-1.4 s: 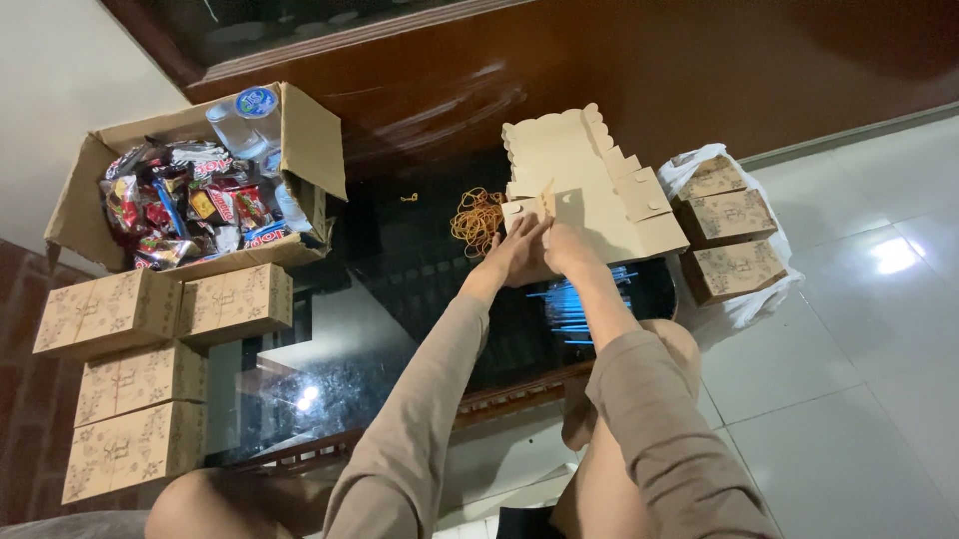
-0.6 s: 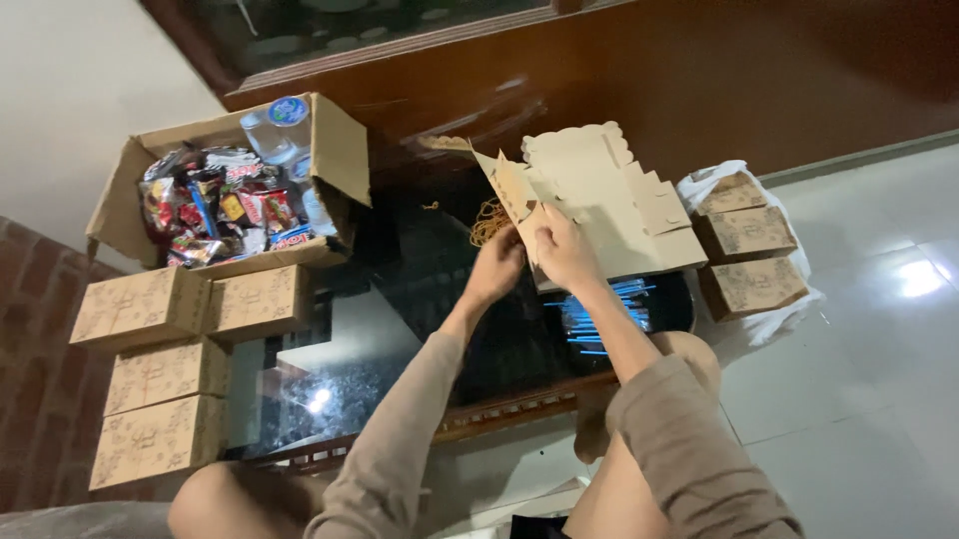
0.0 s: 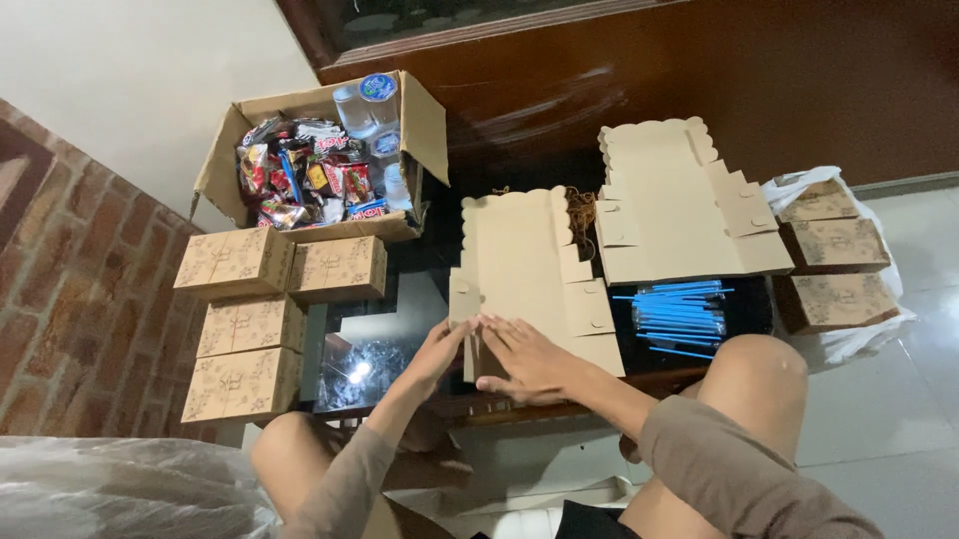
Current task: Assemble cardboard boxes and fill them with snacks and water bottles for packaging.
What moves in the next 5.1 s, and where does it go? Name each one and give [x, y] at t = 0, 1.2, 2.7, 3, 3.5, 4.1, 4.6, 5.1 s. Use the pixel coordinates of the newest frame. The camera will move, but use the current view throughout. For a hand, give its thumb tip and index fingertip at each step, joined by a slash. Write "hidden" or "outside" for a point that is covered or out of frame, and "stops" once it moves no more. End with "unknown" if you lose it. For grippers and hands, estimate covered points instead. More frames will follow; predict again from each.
flat brown cardboard snack box blank: [527, 287] [495, 287] [490, 283] [490, 286] [488, 290] [485, 288] [484, 275] [481, 275]
left hand: [485, 316]/[472, 308] [450, 342]/[447, 299] [486, 326]/[452, 279] [485, 324]/[449, 284] [496, 355]/[483, 309] [483, 383]/[485, 331] [464, 334]/[465, 302] [457, 326]/[448, 298]
right hand: [474, 391]/[481, 334] [463, 349]/[478, 305] [506, 314]/[529, 275] [493, 333]/[518, 296] [489, 379]/[509, 306] [489, 376]/[507, 317] [503, 320]/[520, 321] [508, 316]/[505, 288]

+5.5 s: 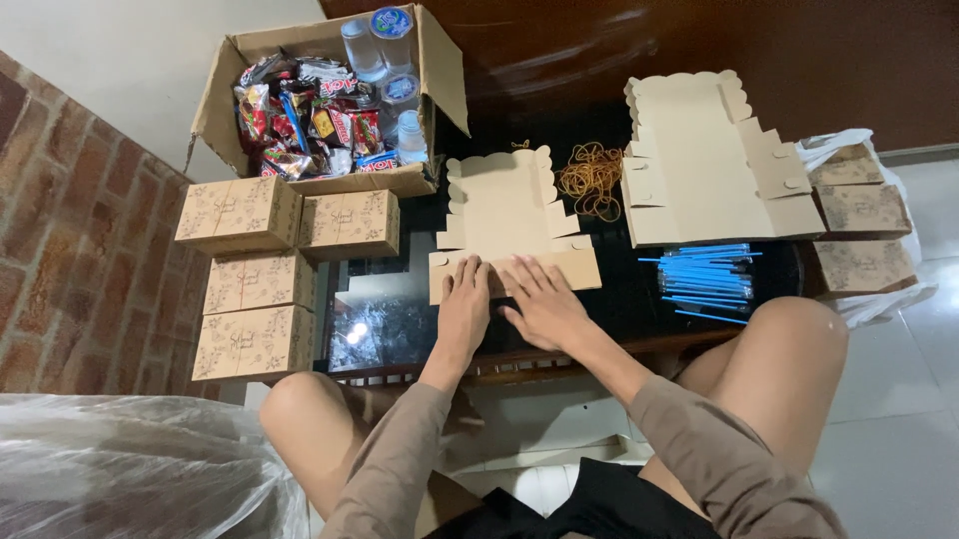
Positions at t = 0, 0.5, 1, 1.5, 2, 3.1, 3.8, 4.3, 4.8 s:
flat brown cardboard snack box blank: [506, 234] [505, 233] [506, 231] [507, 232] [508, 233] [506, 233] [508, 236] [513, 243] [515, 254]
left hand: [476, 298]/[487, 267] [478, 297]/[485, 267] [512, 311]/[525, 276] [537, 313]/[506, 268] [494, 297]/[457, 262] [489, 300]/[460, 267] [486, 309]/[463, 294] [454, 288]/[454, 282] [453, 276]/[432, 253]
right hand: [501, 309]/[504, 275] [510, 304]/[537, 260] [551, 281]/[567, 252] [553, 282]/[568, 253] [552, 284]/[568, 252] [537, 295]/[552, 252] [572, 273]/[558, 250] [587, 262]/[588, 277] [574, 260]/[596, 224]

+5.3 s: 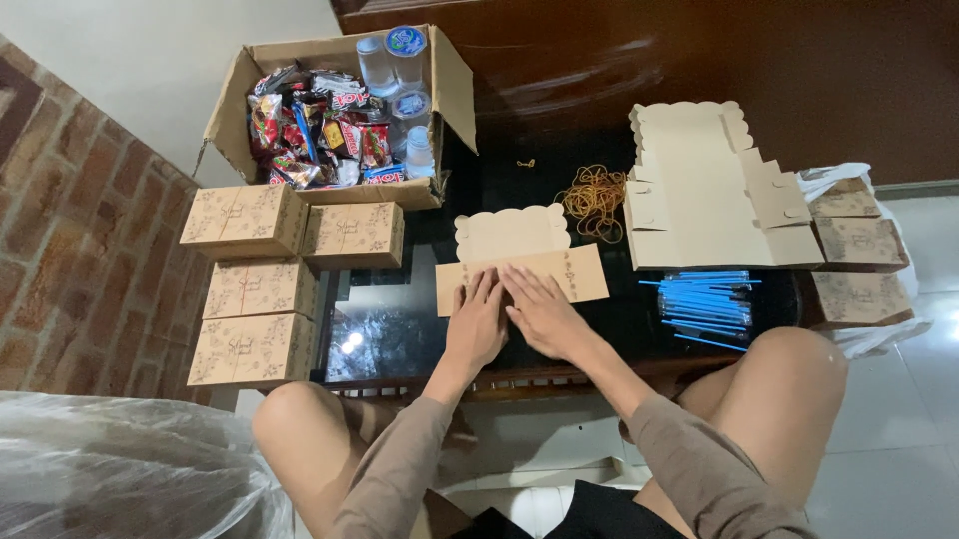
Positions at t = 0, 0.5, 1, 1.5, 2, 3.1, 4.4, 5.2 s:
flat brown cardboard snack box blank: [518, 266] [517, 268] [502, 277] [504, 276] [511, 276] [511, 265] [516, 271] [522, 275]
left hand: [501, 314]/[507, 282] [502, 309]/[508, 277] [542, 318]/[525, 282] [475, 305]/[450, 266] [466, 319]/[459, 268] [461, 315]/[460, 301] [504, 327]/[472, 311] [486, 229]/[500, 193]
right hand: [505, 309]/[500, 279] [568, 277]/[579, 249] [534, 296]/[548, 259] [546, 288]/[564, 251] [541, 309]/[546, 248] [560, 332]/[536, 291] [509, 336]/[527, 293] [525, 257]/[524, 200]

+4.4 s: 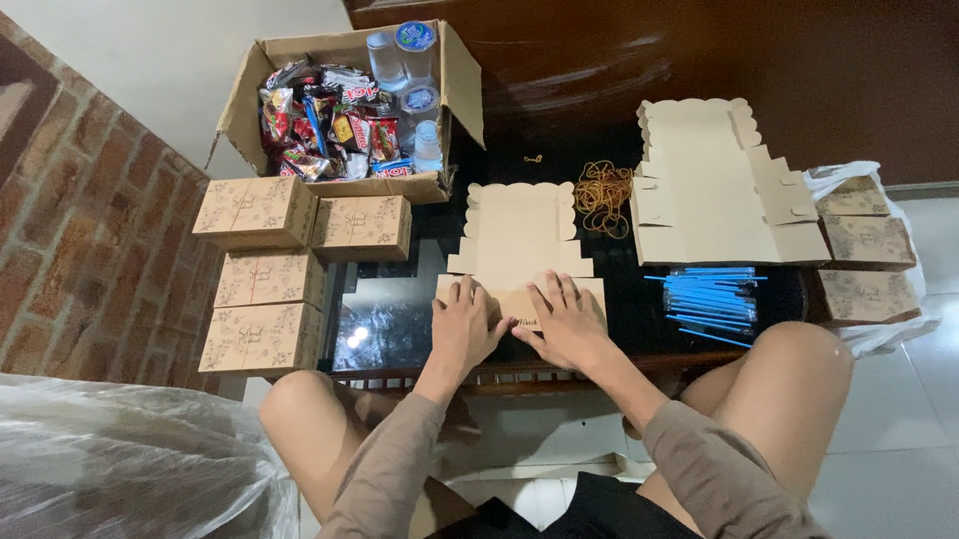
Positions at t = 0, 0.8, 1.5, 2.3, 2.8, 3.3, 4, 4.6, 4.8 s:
left hand: [509, 321]/[477, 304] [492, 223]/[506, 188] [487, 240]/[514, 199] [554, 247]/[545, 209] [513, 265]/[484, 210] [512, 262]/[484, 222] [508, 265]/[483, 225] [508, 267]/[489, 214] [507, 266]/[488, 218]
right hand: [514, 329]/[531, 287] [531, 253]/[530, 195] [519, 251]/[514, 179] [543, 236]/[561, 206] [549, 253]/[560, 207] [550, 255]/[556, 214] [551, 255]/[559, 218] [552, 256]/[555, 209] [554, 256]/[559, 219]

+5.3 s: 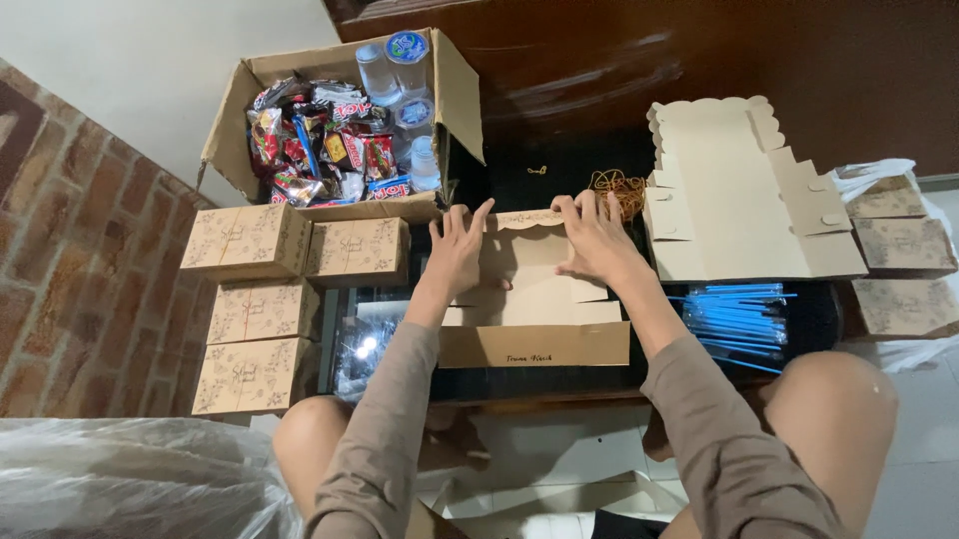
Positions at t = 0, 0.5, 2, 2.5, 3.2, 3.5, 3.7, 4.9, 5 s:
flat brown cardboard snack box blank: [533, 295] [535, 313] [534, 323] [529, 321] [534, 322] stops
left hand: [476, 267]/[489, 202] [495, 291]/[489, 270] [507, 321]/[477, 285] [529, 322]/[529, 281] [527, 340]/[488, 275] [487, 310]/[495, 281] [476, 290]/[485, 280] [535, 396]/[538, 332] [554, 399]/[543, 335]
right hand: [555, 278]/[557, 209] [564, 268]/[567, 253] [550, 307]/[572, 271] [538, 323]/[534, 285] [545, 340]/[561, 275] [549, 314]/[559, 280] [572, 280]/[563, 266] [537, 296]/[549, 241] [534, 298]/[549, 239]

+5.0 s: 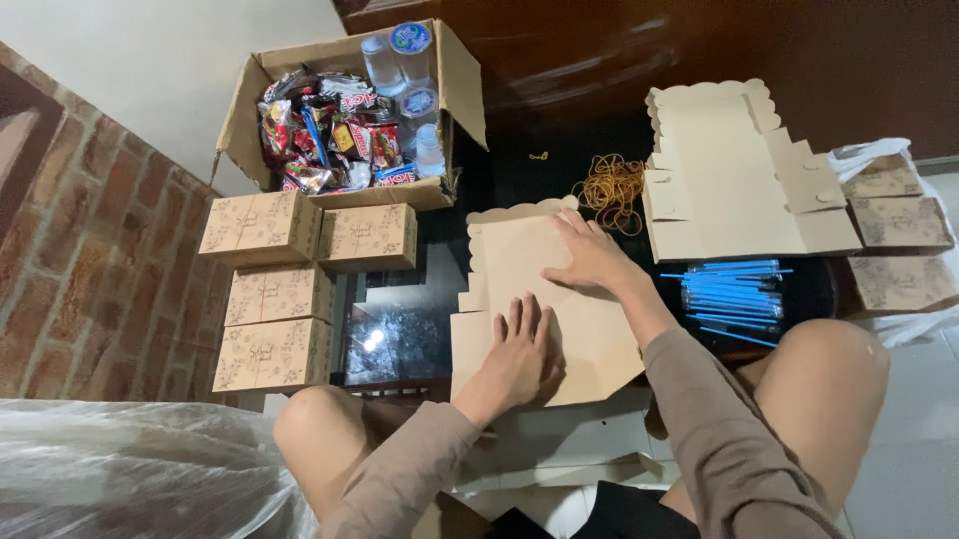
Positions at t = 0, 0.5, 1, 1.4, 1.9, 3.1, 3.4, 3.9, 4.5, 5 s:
flat brown cardboard snack box blank: [541, 305] [533, 286] [521, 267] [520, 263] [521, 262] [510, 259] stops
left hand: [559, 371]/[548, 312] [575, 357]/[542, 286] [564, 324]/[537, 272] [555, 317]/[538, 274] [556, 315]/[539, 273] [541, 306]/[537, 276] stops
right hand: [539, 277]/[552, 221] [564, 231]/[570, 212] [639, 242]/[626, 244] [665, 282]/[640, 284] [626, 270]/[596, 282] [523, 335]/[556, 296] [526, 301]/[553, 263] [537, 323]/[556, 284] [536, 375]/[560, 325] [543, 298]/[554, 260]

